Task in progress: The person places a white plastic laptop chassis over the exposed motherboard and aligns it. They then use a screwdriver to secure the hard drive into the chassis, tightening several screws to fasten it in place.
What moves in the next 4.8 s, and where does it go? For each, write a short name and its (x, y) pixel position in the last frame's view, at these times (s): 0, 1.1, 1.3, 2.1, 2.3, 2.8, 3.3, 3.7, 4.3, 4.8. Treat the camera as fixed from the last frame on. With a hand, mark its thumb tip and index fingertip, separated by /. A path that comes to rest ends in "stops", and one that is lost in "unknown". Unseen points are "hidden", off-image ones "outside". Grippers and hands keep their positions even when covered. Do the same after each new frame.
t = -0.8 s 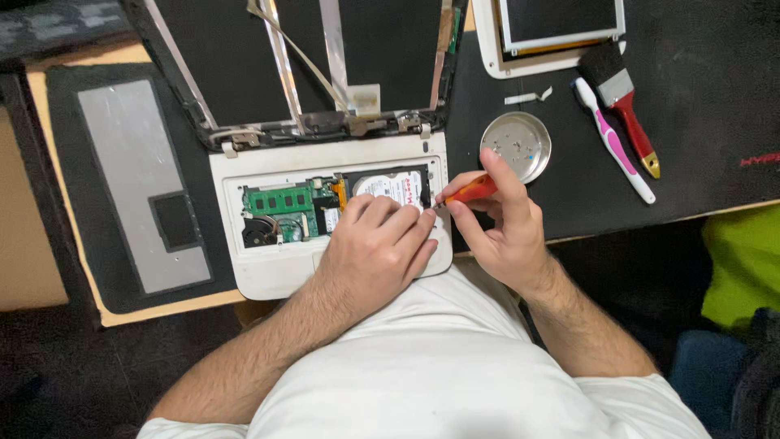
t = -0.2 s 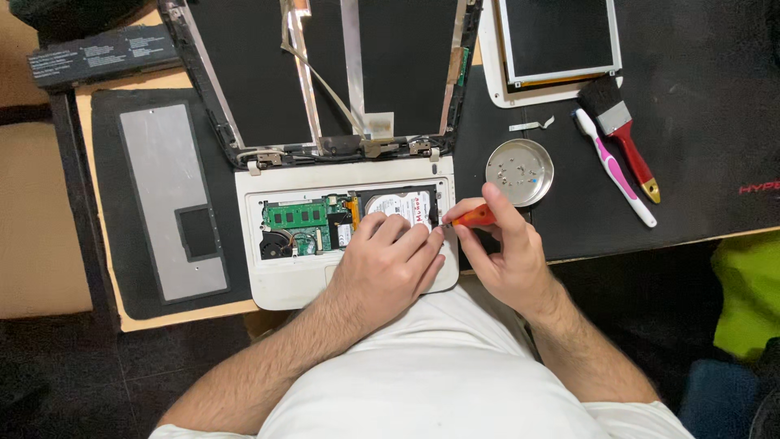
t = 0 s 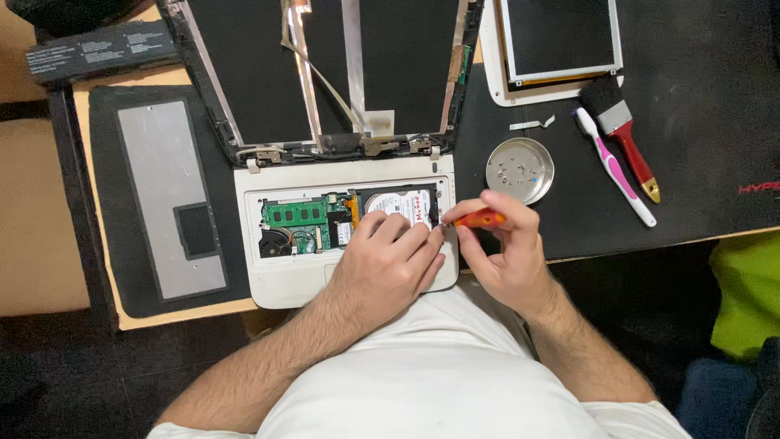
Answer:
right hand: (459, 230)/(484, 184) (459, 227)/(493, 185) (460, 229)/(495, 189) (464, 225)/(501, 180) (464, 226)/(500, 182) (464, 225)/(499, 182) (454, 228)/(484, 196) (452, 225)/(472, 199) (453, 220)/(483, 203) (442, 228)/(466, 209)

